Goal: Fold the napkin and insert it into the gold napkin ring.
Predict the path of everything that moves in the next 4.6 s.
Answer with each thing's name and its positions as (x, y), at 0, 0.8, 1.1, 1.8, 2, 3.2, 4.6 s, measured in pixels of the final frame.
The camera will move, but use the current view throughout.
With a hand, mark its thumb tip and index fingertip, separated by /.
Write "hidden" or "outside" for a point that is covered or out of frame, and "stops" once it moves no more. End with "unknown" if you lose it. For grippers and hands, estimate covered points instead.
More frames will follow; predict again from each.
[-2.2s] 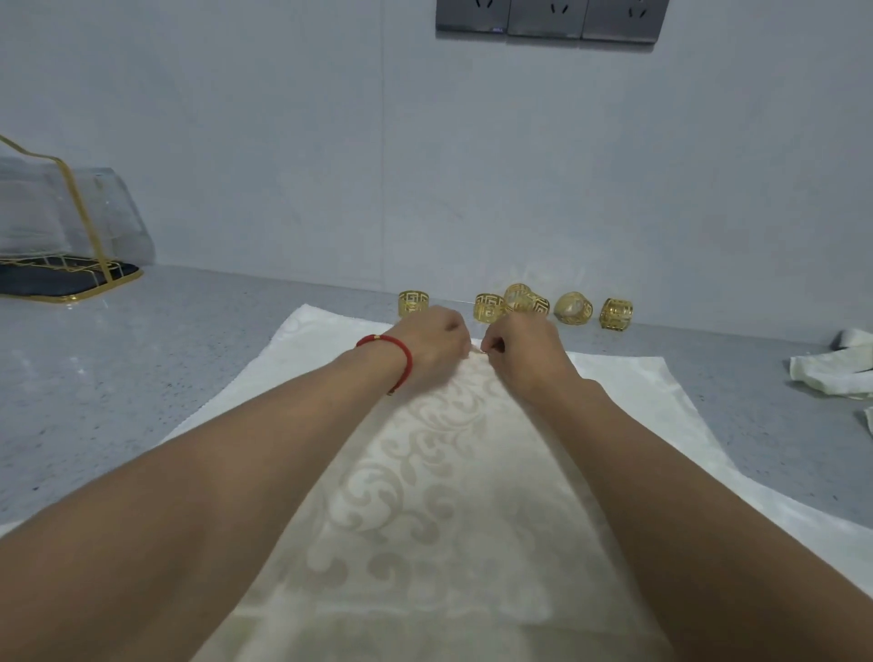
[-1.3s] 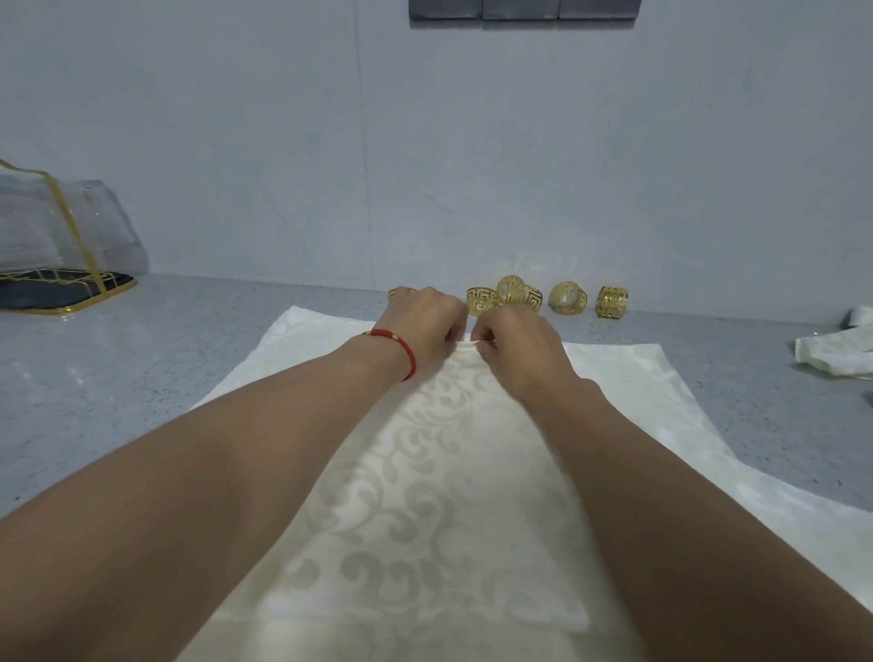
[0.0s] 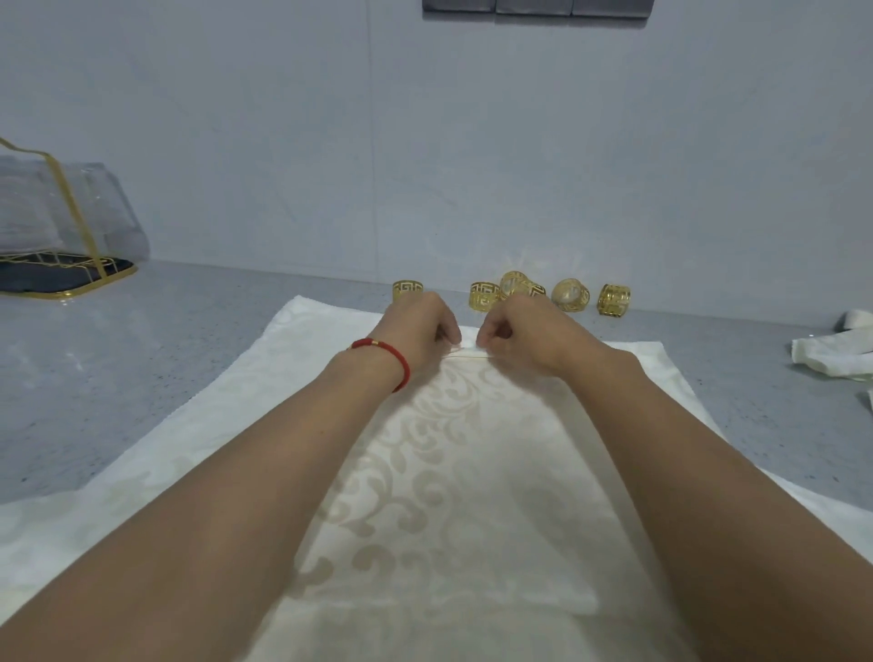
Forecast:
cream damask napkin: (457, 491) (458, 482) (458, 480) (463, 486) (458, 482) (467, 490) (483, 472)
left hand: (433, 335)/(455, 343) (410, 353)/(442, 347) (407, 357)/(426, 367) (416, 364)/(431, 361) (418, 370)/(425, 372) (387, 396)/(416, 406) (377, 394)/(404, 395)
right hand: (498, 338)/(485, 345) (515, 349)/(497, 350) (513, 357)/(506, 362) (507, 372)/(504, 366) (508, 373)/(509, 374) (559, 407)/(534, 412) (587, 419)/(569, 422)

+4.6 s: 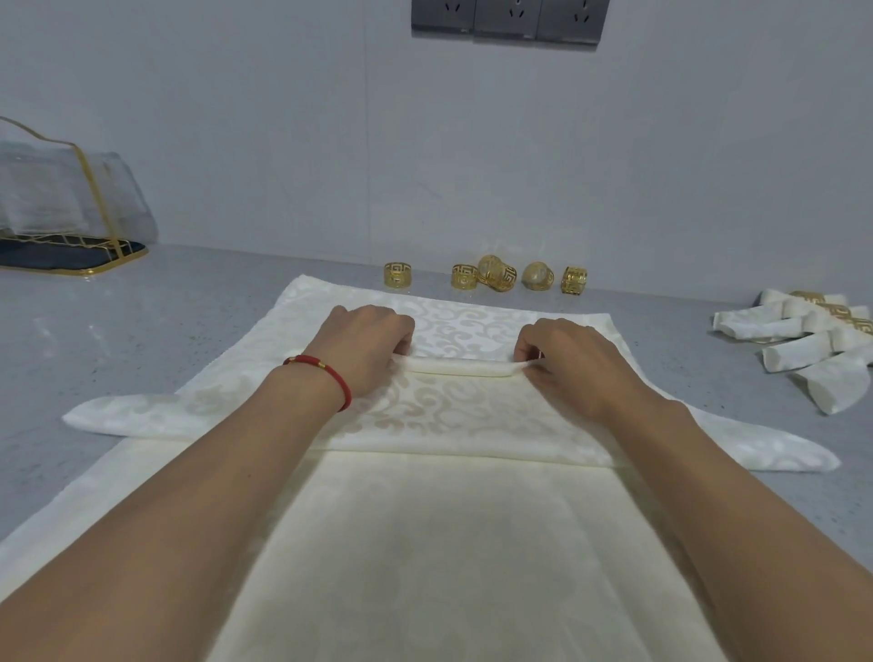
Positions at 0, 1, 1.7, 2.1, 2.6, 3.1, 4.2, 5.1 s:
cream damask napkin: (461, 407) (460, 407) (458, 409) (456, 410) (458, 422) (464, 432) (418, 431) (421, 442)
left hand: (377, 348)/(399, 348) (380, 362)/(394, 373) (387, 381)/(398, 380) (368, 379)/(389, 382) (359, 397)/(381, 398) (351, 425)/(378, 425) (398, 417)/(389, 412) (375, 429)/(408, 443)
right hand: (542, 366)/(527, 367) (535, 374)/(537, 385) (537, 396)/(534, 397) (539, 383)/(528, 386) (549, 405)/(540, 410) (556, 434)/(542, 433) (429, 404)/(464, 360) (416, 417)/(460, 366)

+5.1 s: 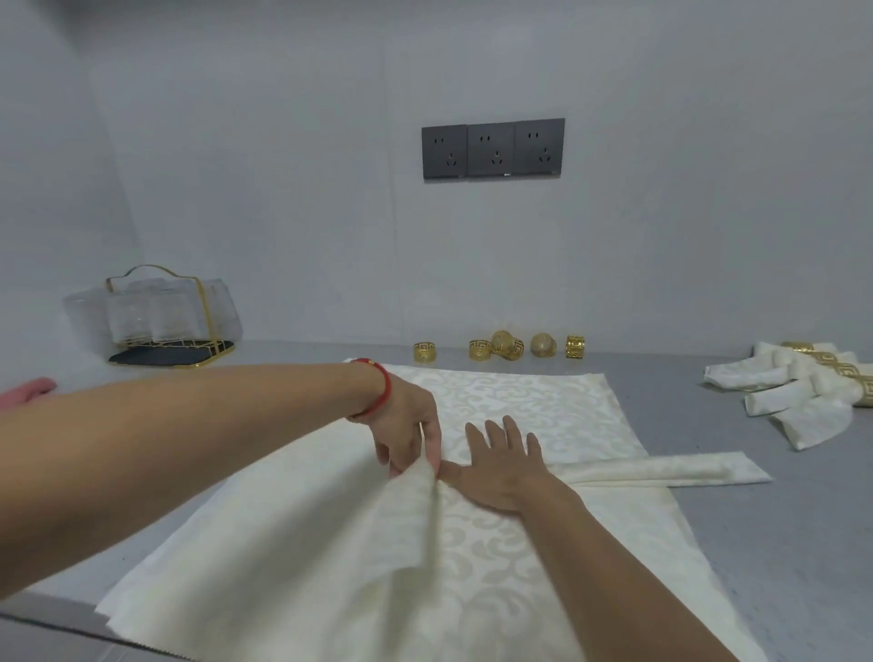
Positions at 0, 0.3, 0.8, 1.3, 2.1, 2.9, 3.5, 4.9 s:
cream damask napkin: (436, 478) (479, 483) (509, 483) (501, 483) (477, 472) (474, 456) (490, 453) (428, 385)
left hand: (399, 463)/(424, 475) (444, 485)/(444, 476) (465, 475)/(442, 473) (466, 478)/(446, 468) (455, 460)/(452, 456) (474, 452)/(469, 437) (477, 460)/(476, 446) (387, 409)/(387, 395)
right hand: (433, 459)/(470, 421) (472, 409)/(470, 418) (529, 474)/(549, 473) (523, 463)/(532, 445) (488, 457)/(505, 461) (491, 463)/(483, 443) (488, 458)/(485, 445) (511, 337)/(524, 333)

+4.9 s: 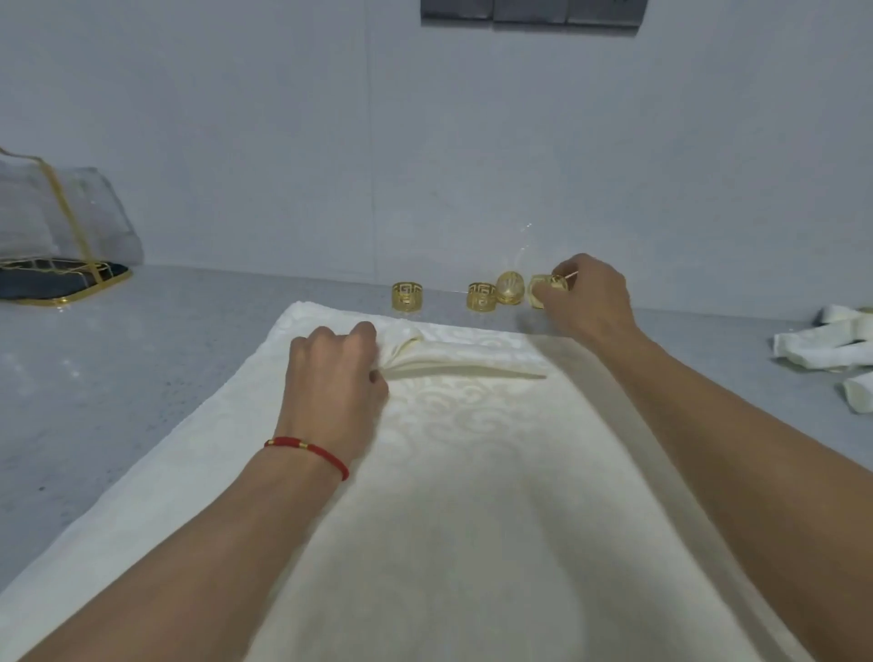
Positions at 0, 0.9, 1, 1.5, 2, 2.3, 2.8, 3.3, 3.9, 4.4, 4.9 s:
cream damask napkin: (423, 358) (488, 382) (487, 386) (502, 401) (517, 388) (522, 372) (552, 392) (523, 427) (557, 398) (514, 400) (515, 395)
gold napkin ring: (547, 291) (589, 399) (576, 414) (550, 414) (557, 382) (564, 384) (595, 393) (563, 411) (509, 401) (529, 389) (535, 389)
left hand: (357, 390)/(359, 375) (417, 396)/(415, 384) (423, 401)/(420, 389) (456, 416)/(455, 404) (473, 411)/(472, 399) (462, 393)/(467, 387) (479, 394)/(494, 405) (565, 455)/(563, 338) (532, 411)/(526, 379) (521, 398)/(519, 354) (522, 408)/(512, 366)
right hand: (539, 285)/(554, 279) (607, 403)/(592, 388) (592, 422)/(586, 398) (559, 443)/(577, 411) (574, 399)/(596, 387) (607, 400)/(578, 394) (604, 399)/(595, 395) (574, 415)/(572, 407) (615, 392)/(610, 377) (594, 394)/(580, 387) (577, 418)/(602, 331)

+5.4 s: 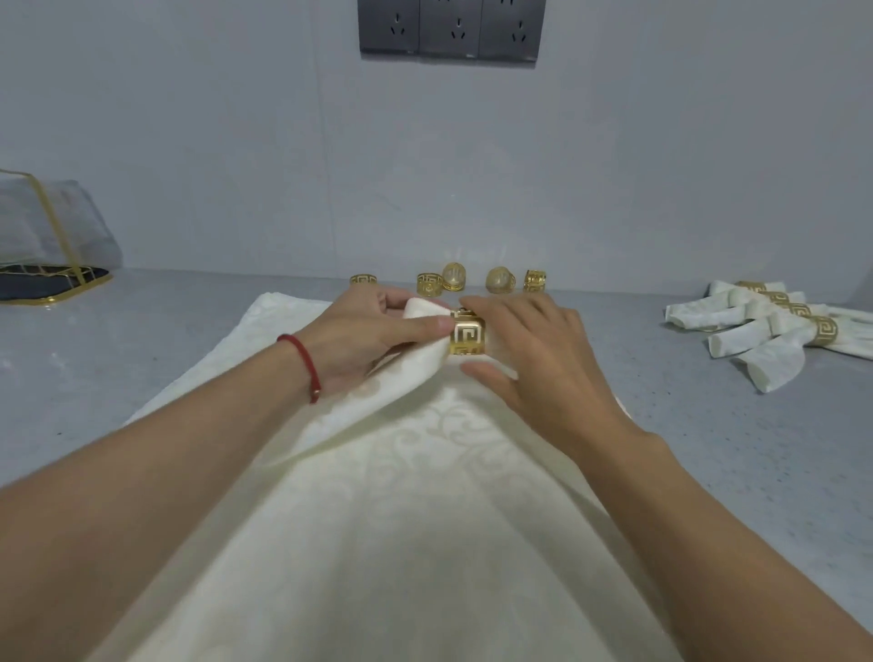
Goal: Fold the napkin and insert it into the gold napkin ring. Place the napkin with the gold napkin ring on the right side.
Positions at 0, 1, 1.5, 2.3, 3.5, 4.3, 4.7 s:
cream damask napkin: (430, 348) (663, 338) (683, 334) (680, 342) (860, 364) (833, 356) (833, 356)
gold napkin ring: (467, 333) (701, 326) (735, 322) (765, 332) outside (853, 348) (853, 348)
left hand: (450, 328)/(452, 317) (693, 313)/(673, 312) (728, 311)/(702, 311) (740, 332)/(691, 307) outside/(857, 348) (768, 321)/(784, 310) (631, 407)/(660, 394)
right hand: (465, 369)/(466, 303) (837, 428)/(809, 447) (847, 361)/(814, 361) (759, 366)/(772, 298) outside outside (730, 462)/(719, 462)

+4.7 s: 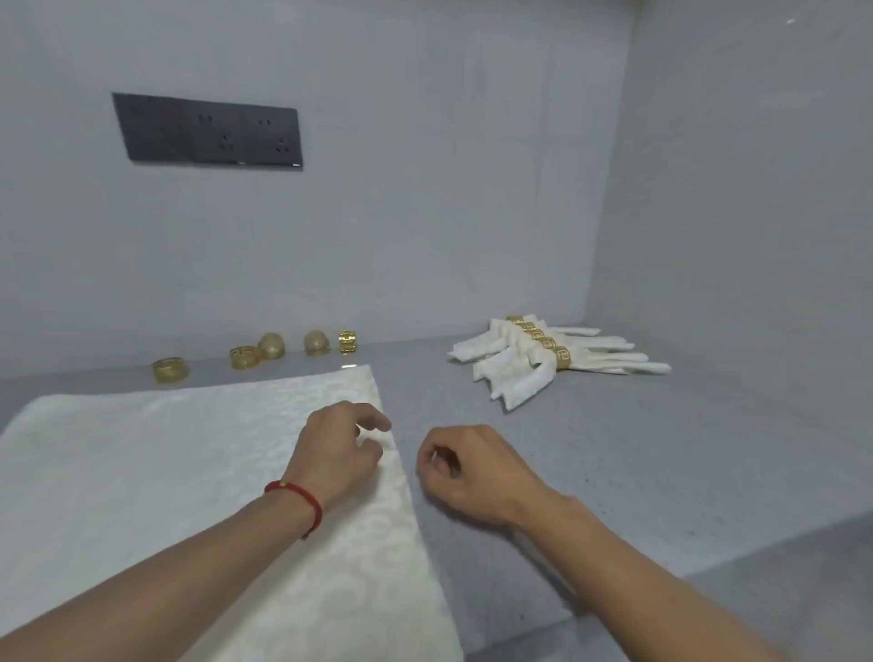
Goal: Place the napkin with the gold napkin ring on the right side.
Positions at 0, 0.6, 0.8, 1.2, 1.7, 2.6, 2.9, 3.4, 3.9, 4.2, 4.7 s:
cream damask napkin: (211, 471) (193, 514) (195, 514) (208, 501) (225, 493) (295, 512) (295, 508) (301, 517) (309, 521) stops
left hand: (367, 445)/(389, 429) outside outside (145, 627)/outside (114, 640)/outside (162, 435)/(141, 468) (197, 417)/(175, 431) (249, 423)/(262, 401) (251, 422)/(265, 405) (250, 421)/(254, 423) (240, 388)/(247, 402)
right hand: (429, 471)/(426, 474) outside outside/(324, 648) (257, 586)/(260, 549) (380, 546)/(423, 565) (293, 419)/(338, 436) (272, 419)/(275, 412) (261, 436)/(262, 422) (281, 390)/(287, 388) (285, 388)/(279, 392) (289, 407)/(295, 402)

